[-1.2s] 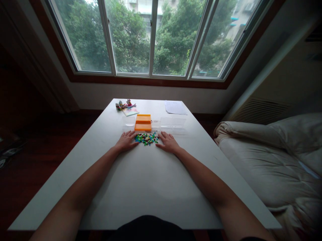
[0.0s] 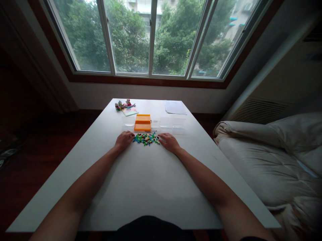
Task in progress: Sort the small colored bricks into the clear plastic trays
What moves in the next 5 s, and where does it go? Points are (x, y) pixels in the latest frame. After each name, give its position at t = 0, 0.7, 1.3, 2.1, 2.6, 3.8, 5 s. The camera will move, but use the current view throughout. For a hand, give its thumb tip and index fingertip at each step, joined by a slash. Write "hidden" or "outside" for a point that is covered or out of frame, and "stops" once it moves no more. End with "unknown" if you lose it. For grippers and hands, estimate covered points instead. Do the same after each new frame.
dark red brick: hidden hidden (163, 132) (167, 127) (172, 126) (177, 125) hidden
left hand: (133, 137)/(135, 137) (134, 138)/(136, 137) (133, 137)/(134, 137) (132, 137)/(133, 136) (131, 137)/(132, 136) (129, 133)/(132, 130) (128, 132)/(127, 125)
right hand: (159, 140)/(158, 136) (159, 139)/(157, 140) (165, 133)/(163, 133) (169, 129)/(166, 128) (174, 129)/(171, 126) (178, 128)/(178, 124) (169, 130)/(167, 128)

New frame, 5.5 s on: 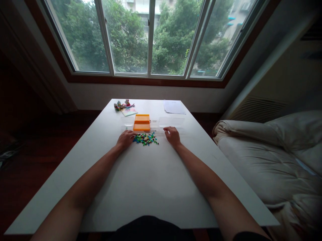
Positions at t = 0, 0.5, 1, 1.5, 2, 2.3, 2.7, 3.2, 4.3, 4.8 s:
small green brick: hidden (133, 133) (130, 131) (127, 129) (124, 127) stops
left hand: (135, 137)/(138, 136) (132, 134)/(135, 133) (124, 130)/(125, 124) (131, 130)/(134, 128) (137, 132)/(139, 131) (134, 132)/(136, 131) (132, 132)/(134, 128) (135, 135)/(136, 129) (136, 135)/(139, 135) (137, 135)/(138, 136)
right hand: (167, 131)/(164, 130) (166, 131)/(164, 130) (166, 131)/(163, 131) (160, 134)/(157, 133) (156, 133)/(154, 133) (158, 131)/(157, 131) (166, 126)/(166, 127) (162, 130)/(161, 129) (160, 130)/(159, 131) (159, 131)/(158, 131)

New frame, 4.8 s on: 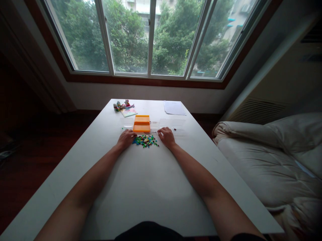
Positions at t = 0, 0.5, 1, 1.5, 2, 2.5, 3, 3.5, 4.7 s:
small green brick: hidden (133, 132) (125, 127) stops
left hand: (136, 137)/(137, 137) (132, 133)/(134, 133) (124, 128)/(125, 126) (136, 134)/(138, 133) (135, 138)/(137, 137) (138, 138)/(137, 138) (135, 132)/(134, 132) (129, 130)/(128, 128) (134, 135)/(136, 134)

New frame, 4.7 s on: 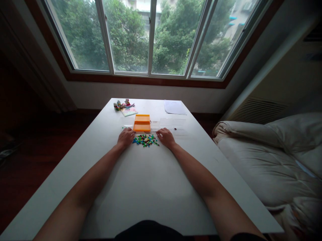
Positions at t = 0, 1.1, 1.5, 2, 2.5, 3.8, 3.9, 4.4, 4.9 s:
small blue brick: hidden hidden hidden (157, 136) (165, 129) stops
right hand: (158, 134)/(157, 135) (156, 136)/(154, 136) (160, 139)/(158, 139) (159, 138)/(157, 138) (167, 128)/(166, 127) (168, 128)/(168, 128) (174, 126)/(173, 126) (159, 132)/(157, 132) (140, 150)/(138, 144)

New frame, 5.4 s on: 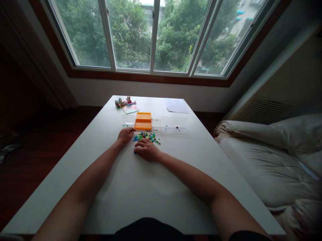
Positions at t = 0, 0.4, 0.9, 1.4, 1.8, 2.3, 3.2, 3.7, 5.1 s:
light blue brick: (135, 153) (135, 157) (155, 129) (167, 124) (164, 126) stops
small green brick: hidden hidden hidden hidden hidden hidden (136, 133) (130, 126) (131, 125)
left hand: (133, 132)/(136, 131) (136, 134)/(137, 135) (137, 137)/(136, 137) (137, 137)/(137, 137) (136, 136)/(138, 136) (137, 136)/(137, 136) (137, 136)/(138, 135) (129, 127)/(130, 126) (125, 126)/(126, 123)
right hand: (137, 154)/(135, 153) (137, 157)/(136, 157) (157, 131)/(156, 131) (169, 125)/(169, 126) (169, 125)/(168, 126) (167, 126)/(166, 127) (164, 127)/(164, 129) (163, 128)/(162, 129) (144, 140)/(143, 139)

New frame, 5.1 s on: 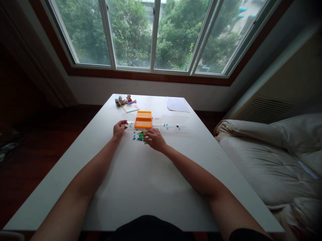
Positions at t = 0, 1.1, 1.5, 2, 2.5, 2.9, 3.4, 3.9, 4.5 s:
left hand: (125, 125)/(127, 122) (134, 131)/(138, 130) (135, 133)/(137, 134) (136, 136)/(139, 136) (138, 134)/(140, 132) (140, 134)/(142, 134) (138, 133)/(141, 132) (139, 134)/(142, 133) (135, 132)/(136, 131)
right hand: (145, 139)/(143, 138) (142, 145)/(141, 145) (144, 145)/(141, 145) (166, 125)/(162, 122) (171, 124)/(169, 120) (162, 134)/(160, 134) (160, 136)/(159, 136) (158, 134)/(158, 135) (158, 134)/(158, 135)

